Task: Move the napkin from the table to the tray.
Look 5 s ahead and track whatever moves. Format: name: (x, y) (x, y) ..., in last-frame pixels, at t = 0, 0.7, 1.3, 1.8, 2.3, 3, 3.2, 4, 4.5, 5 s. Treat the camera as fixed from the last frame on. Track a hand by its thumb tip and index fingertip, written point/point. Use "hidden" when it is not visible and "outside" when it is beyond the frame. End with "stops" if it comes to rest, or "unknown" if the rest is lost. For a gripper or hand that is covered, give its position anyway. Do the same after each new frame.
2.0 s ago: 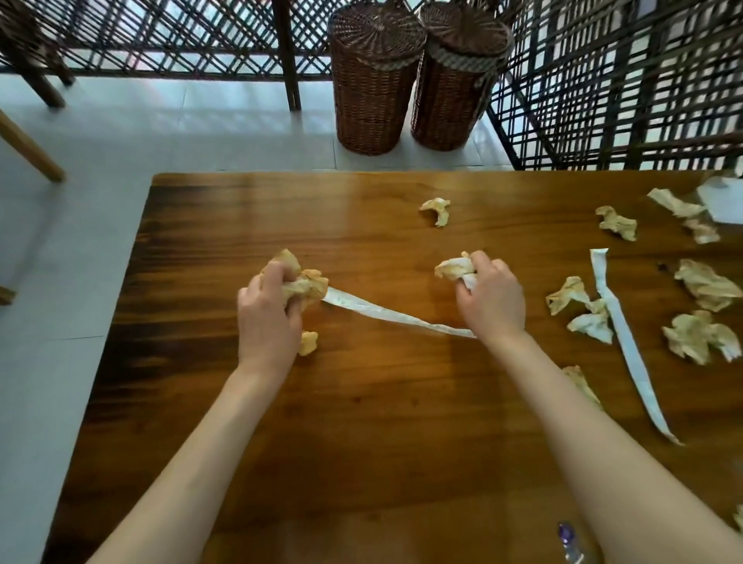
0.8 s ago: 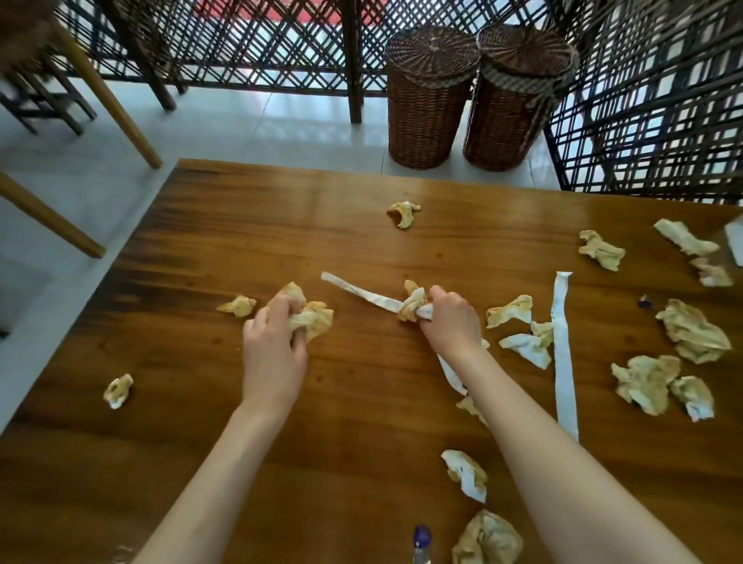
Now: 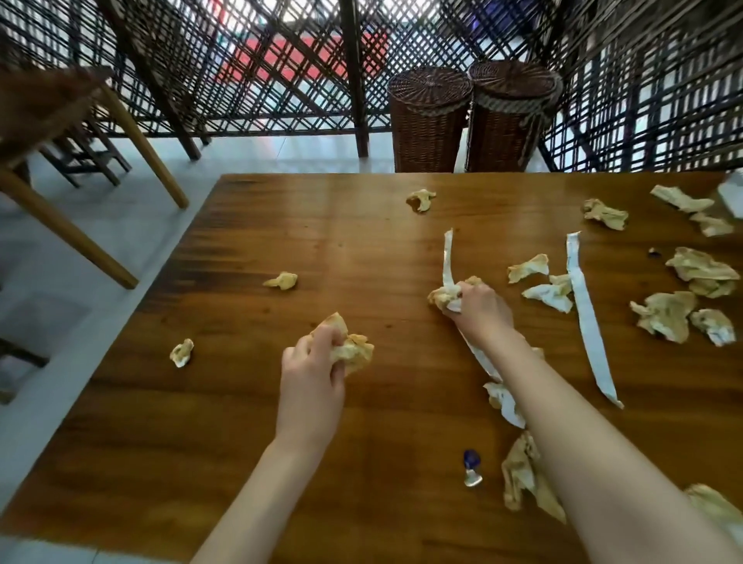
crumpled tan napkin wad: (348, 344) (508, 369) outside outside outside outside outside outside outside outside
crumpled tan and white napkin wad: (449, 297) outside hidden outside outside outside outside outside outside outside
long white paper wrapper: (460, 316) outside hidden hidden outside outside outside outside stops
left hand: (339, 360)/(343, 339) (471, 393)/(490, 359) outside outside outside outside outside outside outside outside
right hand: (445, 303)/(457, 292) outside outside outside outside outside outside outside outside outside

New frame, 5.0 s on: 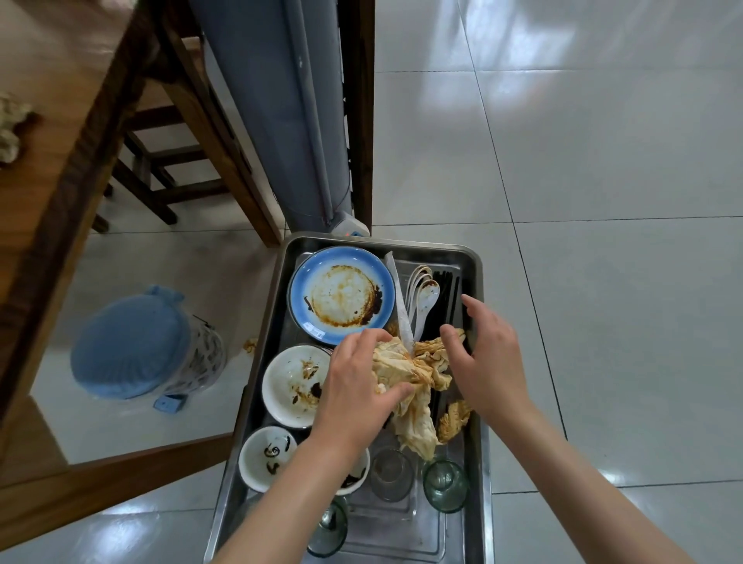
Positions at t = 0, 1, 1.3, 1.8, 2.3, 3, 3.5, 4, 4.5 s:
crumpled tan napkin wad: (397, 364) (375, 404) (375, 404) hidden hidden hidden hidden hidden hidden
left hand: (414, 382)/(397, 338) outside unknown
right hand: (442, 323)/(461, 290) outside unknown

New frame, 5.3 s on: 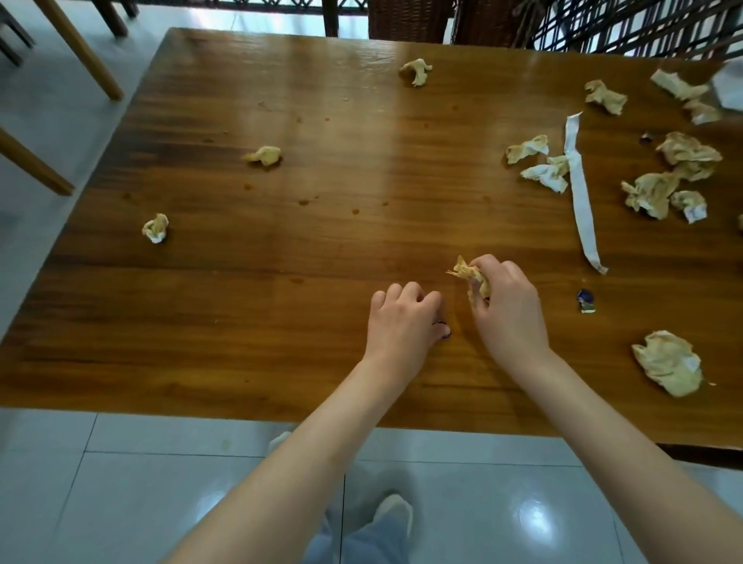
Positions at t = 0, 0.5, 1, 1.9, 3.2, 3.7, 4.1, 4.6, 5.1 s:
crumpled stained napkin: (471, 274) (461, 280) (420, 258) (305, 166) (506, 155) (536, 176) (571, 216) (636, 216) (666, 190)
purple candy wrapper: (442, 330) (437, 326) (354, 277) (219, 186) hidden hidden hidden hidden hidden
curled tan napkin scrap: (417, 71) (417, 71) (417, 71) (417, 71) (421, 74) (434, 91) hidden hidden hidden
crumpled tan and white napkin pieces: (540, 163) (540, 163) (540, 163) (540, 163) (540, 163) (540, 163) (546, 171) (525, 172) (543, 180)
left hand: (449, 319)/(438, 304) (445, 320)/(427, 304) (355, 272)/(351, 273) (211, 177)/(216, 173) (416, 54)/(425, 45) (442, 74)/(437, 78) (563, 160)/(548, 140) (582, 176)/(566, 149) (572, 175)/(592, 149)
right hand: (471, 282)/(467, 268) (461, 288)/(456, 273) (422, 264)/(414, 252) (300, 166)/(294, 155) (507, 165)/(505, 141) (536, 181)/(538, 160) (569, 218)/(577, 197) (639, 221)/(643, 198) (674, 190)/(671, 173)

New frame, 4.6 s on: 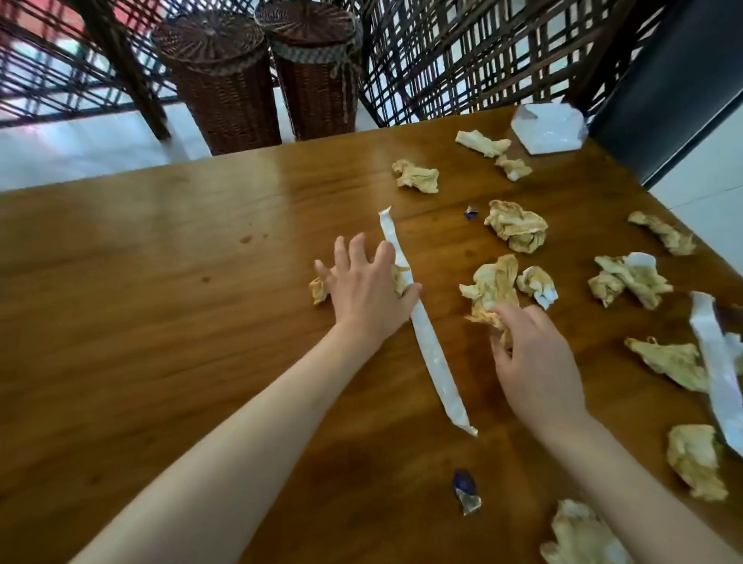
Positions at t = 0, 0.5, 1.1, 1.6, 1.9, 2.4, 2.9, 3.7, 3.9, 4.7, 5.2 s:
long white paper wrapper: (423, 326) (423, 326) (424, 317) (423, 322) (419, 329) (420, 332) (484, 325) outside outside outside outside
crumpled stained napkin: (490, 319) (514, 271) (489, 268) (509, 247) (497, 211) (495, 223) (637, 220) outside outside outside outside
crumpled tan and white napkin pieces: (362, 281) (382, 289) (405, 275) (409, 279) (408, 286) (357, 303) (439, 246) outside outside outside (741, 280)
crumpled tan napkin: (492, 286) (492, 286) (484, 301) (506, 264) (492, 234) (495, 245) (640, 257) outside outside outside outside
crumpled tan napkin: (517, 224) (517, 224) (517, 224) (517, 224) (497, 208) (494, 223) (628, 219) outside outside outside outside
left hand: (418, 285)/(391, 255) (407, 286)/(417, 250) (406, 277)/(418, 255) (408, 276)/(417, 263) (405, 288)/(416, 273) (404, 284)/(415, 267) (447, 244)/(467, 221) outside outside outside outside
right hand: (493, 334)/(487, 304) (515, 280)/(505, 259) (468, 306)/(473, 255) (498, 256)/(499, 252) (494, 216)/(500, 200) (492, 229)/(491, 214) (623, 230)/(628, 205) outside outside outside outside

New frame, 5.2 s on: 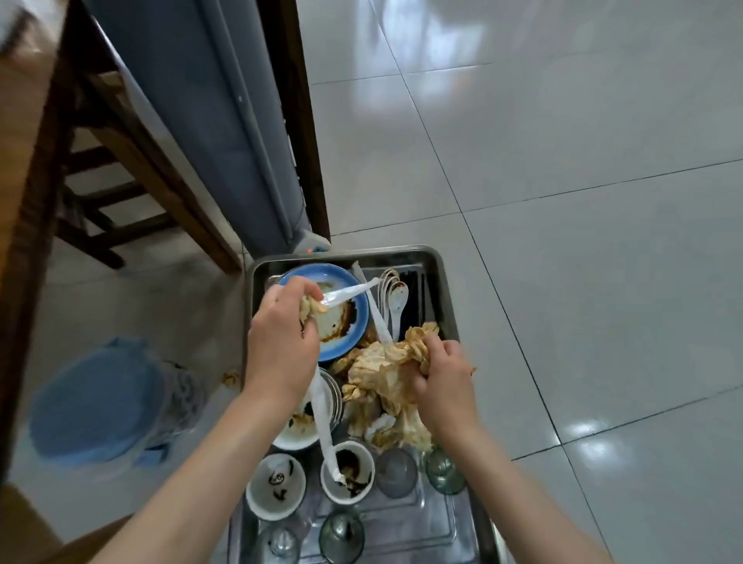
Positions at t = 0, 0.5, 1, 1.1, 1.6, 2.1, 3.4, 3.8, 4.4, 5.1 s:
long white paper wrapper: (317, 378) (319, 374) (326, 378) (326, 380) (353, 373) (395, 386) (394, 398) (394, 376) (388, 366) (392, 378)
crumpled tan and white napkin pieces: (311, 306) (316, 310) (320, 313) (320, 315) (346, 307) (381, 351) (363, 384) stops
left hand: (306, 314)/(322, 296) (312, 313)/(324, 298) (319, 317)/(331, 302) (320, 318)/(331, 303) (343, 311)/(354, 295) (397, 360)/(387, 338) (349, 380)/(341, 357) (340, 368)/(336, 351) stops
right hand: (413, 365)/(415, 330) (392, 363)/(403, 334) (392, 368)/(428, 320) (391, 367)/(420, 328) (424, 345)/(437, 310) (436, 338)/(444, 301) (403, 390)/(394, 380) (393, 377)/(396, 388) (413, 379)/(384, 370) (403, 381)/(408, 390)

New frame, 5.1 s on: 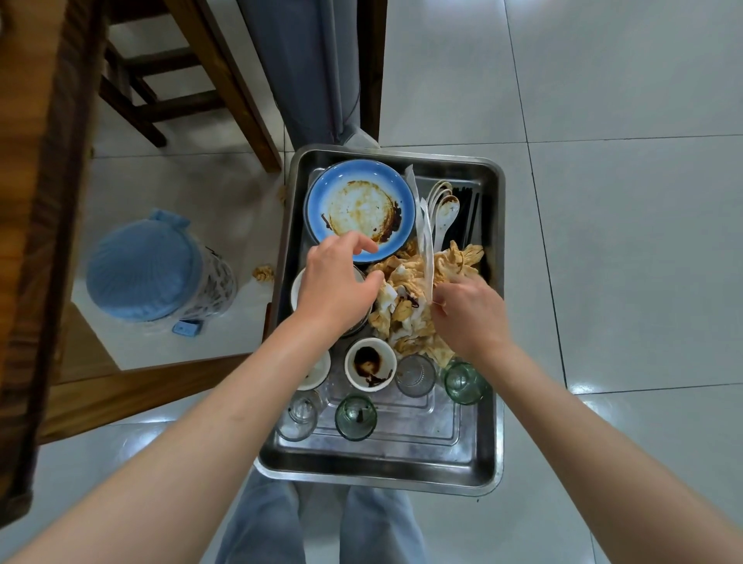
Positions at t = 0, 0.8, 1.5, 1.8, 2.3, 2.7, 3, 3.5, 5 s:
long white paper wrapper: (430, 288) (431, 291) (434, 287) (419, 307) stops
left hand: (380, 265)/(376, 246) (378, 268)/(372, 246) (373, 266)/(367, 244) (361, 264)/(356, 239) (161, 278)/(121, 179) outside outside outside outside
right hand: (437, 297)/(440, 307) (447, 309)/(438, 272) (414, 304)/(421, 249) (409, 292)/(428, 233) (354, 306)/(373, 203) outside outside outside outside

